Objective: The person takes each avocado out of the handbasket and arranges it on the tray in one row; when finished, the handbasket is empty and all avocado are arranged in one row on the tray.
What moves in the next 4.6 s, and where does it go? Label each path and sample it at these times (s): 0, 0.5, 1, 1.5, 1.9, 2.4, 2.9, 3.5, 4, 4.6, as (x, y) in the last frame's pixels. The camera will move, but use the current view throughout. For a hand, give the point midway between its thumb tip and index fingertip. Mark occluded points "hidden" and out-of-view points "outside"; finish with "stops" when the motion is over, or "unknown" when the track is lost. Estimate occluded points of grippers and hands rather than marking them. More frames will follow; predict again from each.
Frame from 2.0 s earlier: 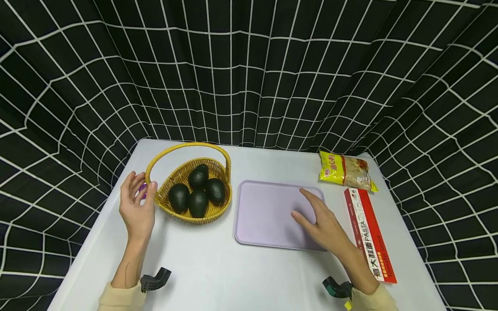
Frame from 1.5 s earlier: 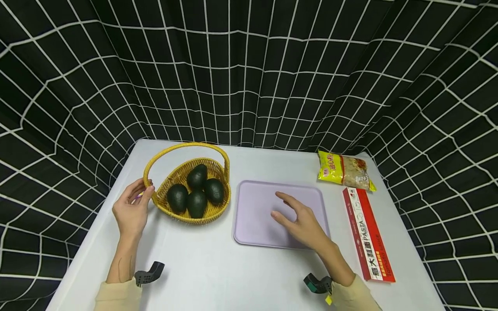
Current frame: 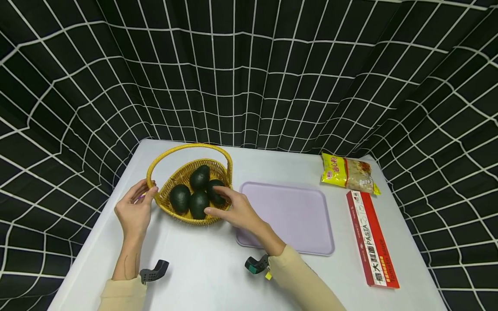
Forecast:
dark green avocado: (199, 206) (199, 206) (200, 203) (198, 202) (200, 202) (204, 199) (217, 198) (248, 201) (251, 208) (251, 207)
right hand: (214, 199) (204, 200) (198, 199) (198, 199) (199, 199) (203, 196) (221, 193) (253, 197) (256, 203) (256, 202)

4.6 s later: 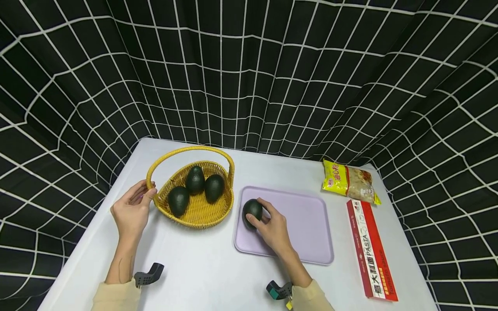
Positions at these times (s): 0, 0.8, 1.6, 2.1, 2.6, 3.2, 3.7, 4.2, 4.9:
right hand: (257, 207) (257, 207) (255, 205) (255, 204) (253, 205) (253, 205) (242, 192) (212, 187) (211, 181)

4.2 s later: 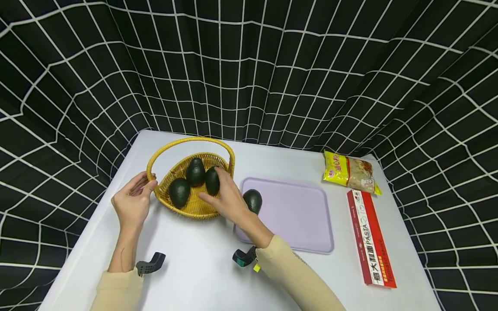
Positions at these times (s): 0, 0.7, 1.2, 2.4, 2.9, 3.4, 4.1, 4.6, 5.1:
dark green avocado: (212, 181) (212, 178) (210, 177) (211, 176) (211, 179) (216, 183) (239, 182) (248, 190) (259, 196)
right hand: (212, 180) (211, 174) (212, 173) (214, 173) (214, 175) (217, 178) (243, 179) (251, 187) (262, 192)

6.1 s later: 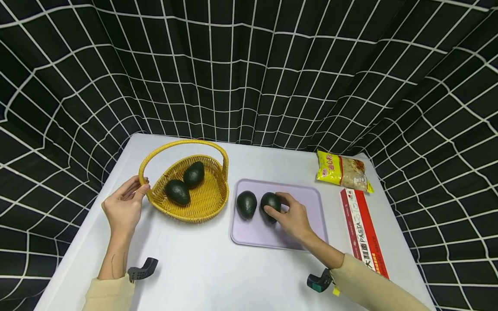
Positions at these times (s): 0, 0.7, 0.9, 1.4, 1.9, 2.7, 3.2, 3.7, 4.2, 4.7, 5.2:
right hand: (276, 201) (277, 202) (277, 202) (277, 201) (280, 194) (264, 185) (220, 189) (186, 193) (176, 191) (175, 191) (179, 186)

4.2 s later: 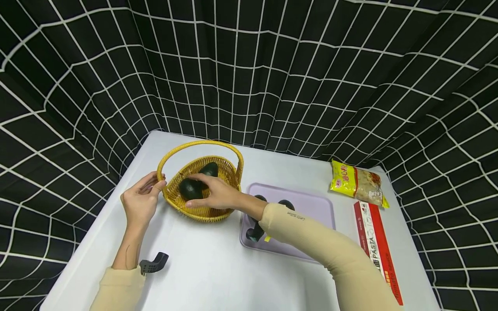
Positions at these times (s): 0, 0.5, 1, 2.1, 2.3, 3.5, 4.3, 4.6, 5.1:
dark green avocado: (191, 189) (191, 189) (193, 186) (195, 189) (201, 191) (243, 189) (289, 193) (301, 198) (313, 212)
right hand: (192, 190) (190, 190) (194, 185) (195, 188) (201, 190) (248, 189) (296, 193) (308, 196) (319, 209)

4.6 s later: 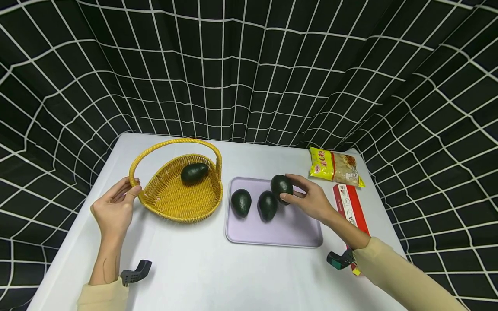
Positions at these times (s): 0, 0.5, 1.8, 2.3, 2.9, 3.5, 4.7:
dark green avocado: (282, 188) (295, 201) (295, 207) (295, 207) (297, 207) (297, 207) (298, 200)
right hand: (288, 186) (300, 197) (302, 203) (303, 202) (303, 201) (304, 198) (201, 184)

